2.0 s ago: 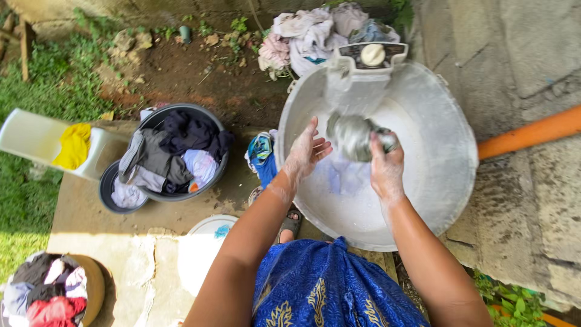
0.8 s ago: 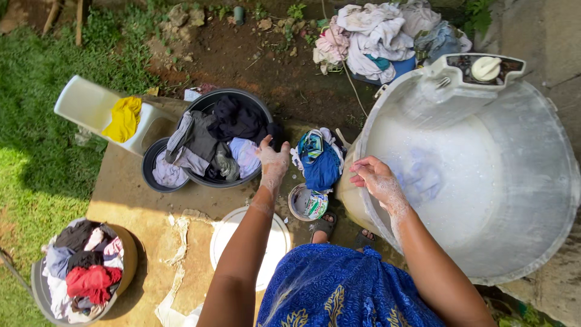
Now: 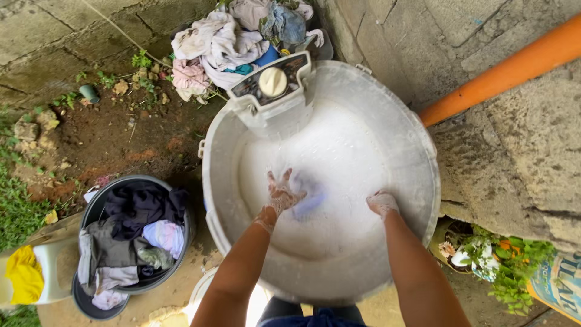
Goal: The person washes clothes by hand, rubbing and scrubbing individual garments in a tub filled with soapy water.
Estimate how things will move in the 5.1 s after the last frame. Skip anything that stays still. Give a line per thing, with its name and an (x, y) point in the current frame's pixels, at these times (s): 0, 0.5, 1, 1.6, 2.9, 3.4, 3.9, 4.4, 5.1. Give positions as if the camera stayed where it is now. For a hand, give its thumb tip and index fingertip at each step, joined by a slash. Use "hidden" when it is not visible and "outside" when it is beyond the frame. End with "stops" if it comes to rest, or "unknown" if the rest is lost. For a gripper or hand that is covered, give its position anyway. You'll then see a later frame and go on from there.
pale lavender-white garment: (306, 194) (333, 183) (359, 173) (428, 248) (455, 238) (371, 194) (314, 164) (301, 189) (358, 310)
left hand: (306, 191)/(288, 167) (297, 214)/(301, 220) (329, 198)/(330, 200) (321, 151)/(321, 141) (339, 152)/(309, 115) (328, 160)/(315, 139) (278, 156)/(275, 149) (286, 127)/(284, 120) (339, 163)/(311, 144)
right hand: (365, 191)/(369, 191) (340, 196)/(340, 195) (350, 193)/(349, 188) (411, 127)/(415, 114) (548, 42)/(579, 21) (362, 143)/(363, 128) (339, 186)/(333, 180) (311, 171)/(313, 157) (373, 151)/(365, 142)

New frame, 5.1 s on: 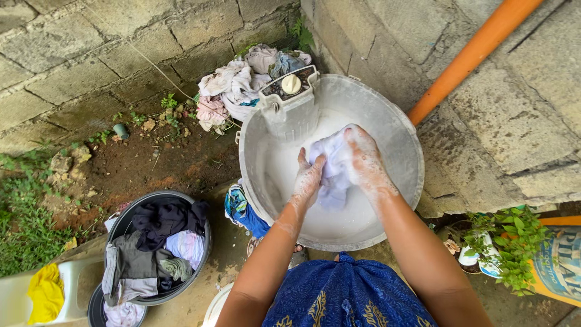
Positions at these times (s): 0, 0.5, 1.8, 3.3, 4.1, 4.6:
pale lavender-white garment: (333, 165) (325, 174) (323, 184) (317, 180) (320, 180) (336, 186)
left hand: (325, 158)/(302, 152) (312, 137)/(311, 142) (302, 157)/(311, 165) (296, 166)/(303, 165) (276, 161)/(282, 174) (322, 169)/(326, 168)
right hand: (345, 127)/(339, 126) (346, 175)/(344, 177) (322, 135)/(331, 148) (328, 140)/(343, 157) (352, 167)/(343, 160) (317, 149)/(320, 162)

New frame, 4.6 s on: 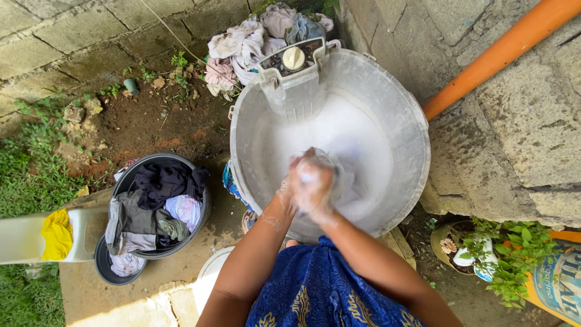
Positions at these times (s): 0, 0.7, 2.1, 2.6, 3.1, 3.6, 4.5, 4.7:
pale lavender-white garment: (330, 178) (323, 162) (308, 170) (317, 161) (318, 156) (328, 162) (321, 162) (309, 158)
left hand: (319, 155)/(324, 155) (328, 183)/(319, 182) (314, 179)/(312, 178) (310, 145)/(321, 154) (272, 141)/(283, 145) (273, 147)/(291, 160) (344, 186)/(325, 202) (317, 155)/(310, 178)
right hand: (312, 137)/(314, 152) (326, 164)/(337, 165) (337, 153)/(323, 144) (310, 143)/(313, 150) (360, 119)/(359, 121) (364, 118)/(365, 130) (299, 99)/(322, 112) (309, 124)/(313, 122)

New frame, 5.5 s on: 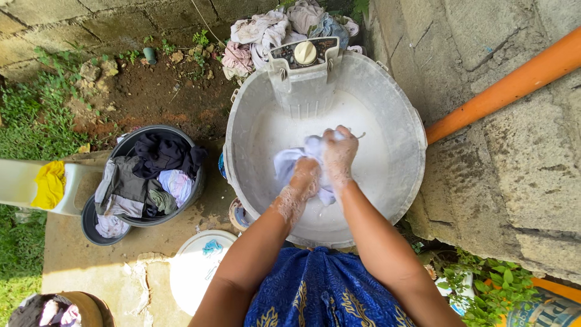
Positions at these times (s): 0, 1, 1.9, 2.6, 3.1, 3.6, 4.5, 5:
pale lavender-white garment: (306, 163) (318, 163) (312, 167) (324, 165) (304, 157) (319, 175) (284, 152) (320, 176)
left hand: (319, 158)/(322, 160) (280, 152)/(274, 131) (283, 151)/(294, 151) (308, 161)/(299, 94) (304, 113)/(307, 124) (290, 146)/(303, 151) (282, 129)/(297, 129) (297, 141)/(300, 148)
right hand: (326, 128)/(326, 138) (340, 137)/(330, 134) (341, 145)/(328, 141) (337, 131)/(326, 129) (332, 149)/(324, 136) (272, 161)/(280, 162) (295, 152)/(301, 127) (282, 144)/(287, 157)

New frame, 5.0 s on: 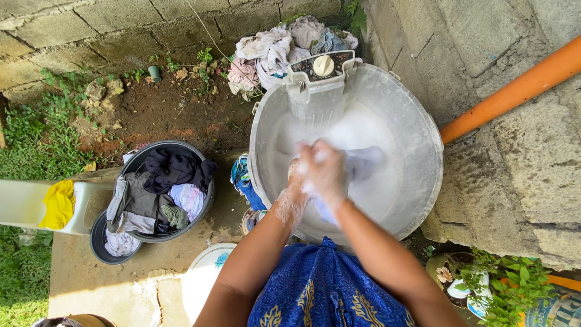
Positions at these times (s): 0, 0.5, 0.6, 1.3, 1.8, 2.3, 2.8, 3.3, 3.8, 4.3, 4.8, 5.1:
pale lavender-white garment: (340, 178) (323, 176) (324, 165) (329, 180) (332, 180) (337, 173) (337, 167) (311, 128) (337, 172) (338, 159) (313, 167) (300, 166)
left hand: (315, 146)/(317, 153) (298, 148)/(304, 151) (289, 148)/(291, 151) (318, 163)/(323, 165) (317, 162)/(326, 158) (327, 178)/(324, 172) (333, 186)/(333, 159) (258, 61)/(274, 82) (328, 149)/(340, 158) (327, 137)/(331, 147) (316, 139)/(312, 149) (296, 134)/(295, 135)
right hand: (304, 149)/(309, 161) (357, 118)/(358, 135) (382, 117)/(373, 131) (338, 171)/(359, 169) (342, 171)/(343, 168) (355, 152)/(356, 147) (352, 151)/(355, 145) (337, 173)/(338, 160) (323, 130)/(329, 135) (377, 129)/(372, 123) (330, 165)/(339, 162) (318, 178)/(320, 176)

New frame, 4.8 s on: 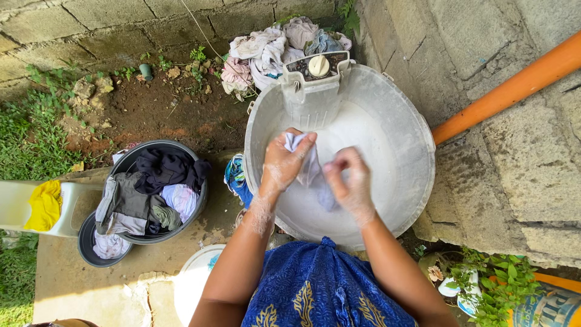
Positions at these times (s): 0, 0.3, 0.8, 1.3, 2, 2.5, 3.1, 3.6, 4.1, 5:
pale lavender-white garment: (309, 165) (296, 164) (321, 173) (323, 174) (308, 170) (313, 169) (347, 153) (380, 154) (373, 171) (332, 182)
left hand: (312, 137)/(307, 147) (292, 132)/(291, 133) (295, 152)/(303, 152) (316, 156)/(325, 165) (290, 155)/(280, 147) (333, 152)/(330, 142) (346, 180)/(338, 163) (329, 192)/(322, 181) (303, 152)/(311, 156) (336, 144)/(331, 152)
right hand: (325, 163)/(334, 161) (314, 176)/(315, 174) (366, 133)/(356, 147) (327, 136)/(329, 147) (338, 178)/(342, 177) (319, 167)/(327, 147) (366, 141)/(358, 140) (434, 130)/(424, 125) (448, 138)/(448, 135) (342, 155)/(340, 151)

